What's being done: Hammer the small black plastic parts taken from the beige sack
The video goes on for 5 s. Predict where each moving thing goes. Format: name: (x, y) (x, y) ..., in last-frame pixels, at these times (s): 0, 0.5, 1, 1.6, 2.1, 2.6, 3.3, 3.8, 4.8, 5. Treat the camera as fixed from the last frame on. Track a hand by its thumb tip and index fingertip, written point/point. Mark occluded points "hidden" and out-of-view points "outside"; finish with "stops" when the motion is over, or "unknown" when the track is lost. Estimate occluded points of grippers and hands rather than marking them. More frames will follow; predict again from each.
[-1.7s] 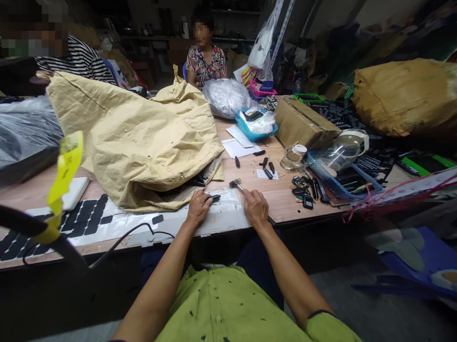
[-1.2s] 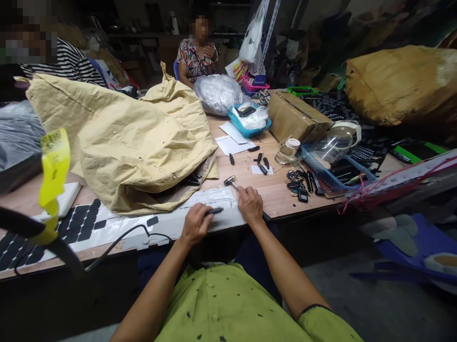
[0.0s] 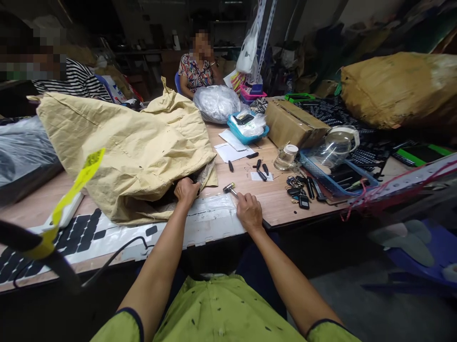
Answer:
small hammer: (241, 199) (241, 199) (242, 199) (235, 201) (223, 213) (232, 204) (247, 198) stops
small black plastic part: hidden (211, 205) (210, 203) (213, 204) (211, 205) (212, 205) (219, 238) hidden hidden hidden
small black plastic part: hidden hidden hidden hidden hidden hidden hidden hidden (191, 190) (205, 201)
left hand: (197, 183)/(194, 185) (211, 207)/(210, 205) (207, 207)/(207, 204) (209, 207)/(210, 204) (210, 207)/(212, 206) (209, 208)/(211, 205) (213, 240)/(213, 240) (214, 258)/(215, 257) (190, 194)/(193, 189) (203, 205)/(204, 201)
right hand: (241, 202)/(237, 195) (241, 201)/(236, 195) (242, 202)/(238, 195) (236, 204)/(229, 196) (226, 215)/(216, 208) (235, 206)/(227, 198) (241, 194)/(239, 190) stops

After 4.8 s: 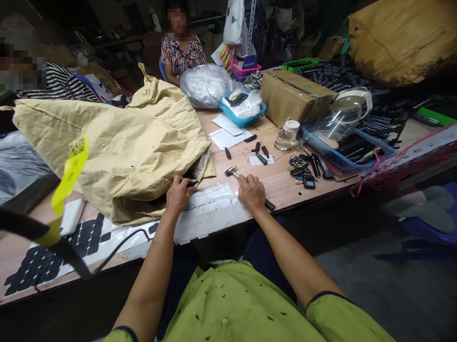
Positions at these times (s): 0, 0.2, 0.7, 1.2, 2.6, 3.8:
small hammer: (248, 186) (248, 185) (249, 185) (251, 185) (229, 204) (246, 186)
small black plastic part: (191, 183) (206, 193) (208, 198) stops
left hand: (190, 187)/(192, 182) (205, 197)/(205, 193) (207, 202)/(207, 198) (208, 201)/(210, 197) (209, 201)/(212, 196) (206, 197)/(209, 197)
right hand: (242, 184)/(239, 178) (242, 183)/(239, 178) (243, 183)/(240, 177) (245, 182)/(242, 176) (231, 205)/(221, 198) (241, 185)/(237, 178)

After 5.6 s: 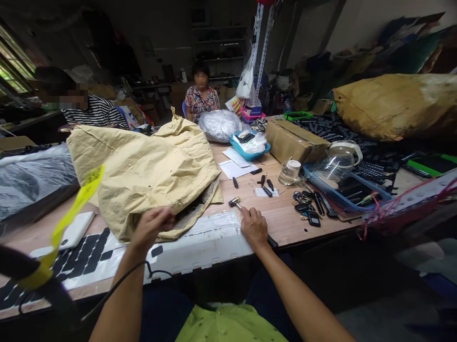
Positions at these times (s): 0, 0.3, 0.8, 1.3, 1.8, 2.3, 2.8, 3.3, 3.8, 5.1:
small hammer: (250, 219) (252, 222) (253, 221) (255, 222) (256, 221) (255, 220) (255, 220) (258, 221) (234, 235) (259, 215)
small black plastic part: hidden hidden hidden hidden (217, 214) (216, 227) (219, 224) (219, 223) (218, 223) (221, 219)
left hand: (172, 212)/(172, 221) outside (215, 209)/(213, 215) (197, 207)/(203, 203) (213, 217)/(215, 215) (215, 230)/(216, 223) (217, 227)/(217, 221) (216, 227)/(217, 223) (216, 227)/(217, 223) (214, 221)/(216, 228)
right hand: (246, 217)/(242, 209) (247, 218)/(243, 210) (249, 218)/(243, 210) (250, 219)/(245, 210) (251, 219)/(246, 210) (250, 219)/(246, 210) (251, 219)/(246, 210) (252, 217)/(247, 209) (234, 237)/(225, 228) (252, 212)/(249, 205)

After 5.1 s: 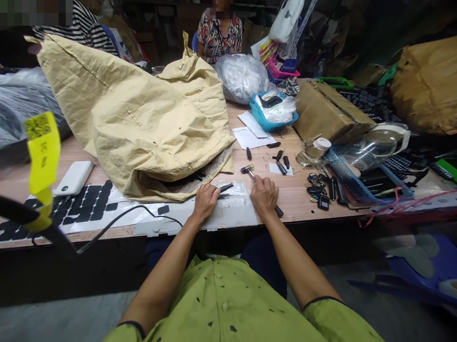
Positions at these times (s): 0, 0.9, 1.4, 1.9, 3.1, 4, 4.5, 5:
thin black cable: (139, 206) (139, 206) (139, 206) (139, 206) (113, 252) hidden hidden (139, 144)
left hand: (217, 189)/(219, 195) (220, 215)/(218, 223) (203, 230)/(201, 236) (126, 188)/(123, 190) (119, 244)/(126, 246) unknown

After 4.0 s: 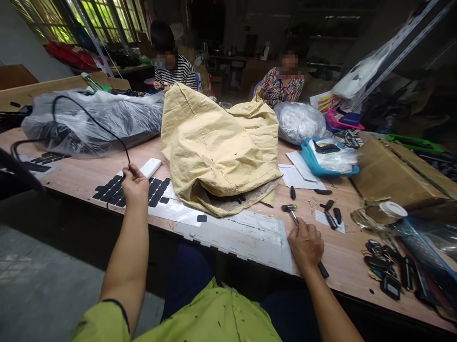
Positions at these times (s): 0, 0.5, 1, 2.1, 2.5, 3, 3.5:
small hammer: (304, 237) (306, 239) (307, 239) (304, 237) (304, 236) (266, 239) (265, 238)
small black plastic part: hidden hidden hidden (238, 212) (247, 222) stops
right hand: (297, 228)/(296, 220) (299, 230)/(297, 220) (300, 231)/(298, 221) (298, 230)/(296, 220) (297, 228)/(295, 219) (266, 238)/(258, 225) (264, 239)/(256, 225)

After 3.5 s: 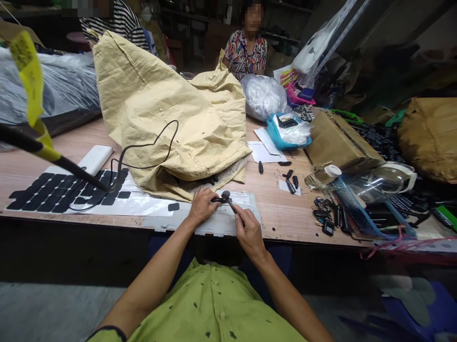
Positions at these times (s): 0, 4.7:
small hammer: (238, 214) (273, 206)
left hand: (217, 202)/(219, 199) (206, 250)/(204, 250)
right hand: (238, 215)/(229, 204) (224, 267)/(222, 258)

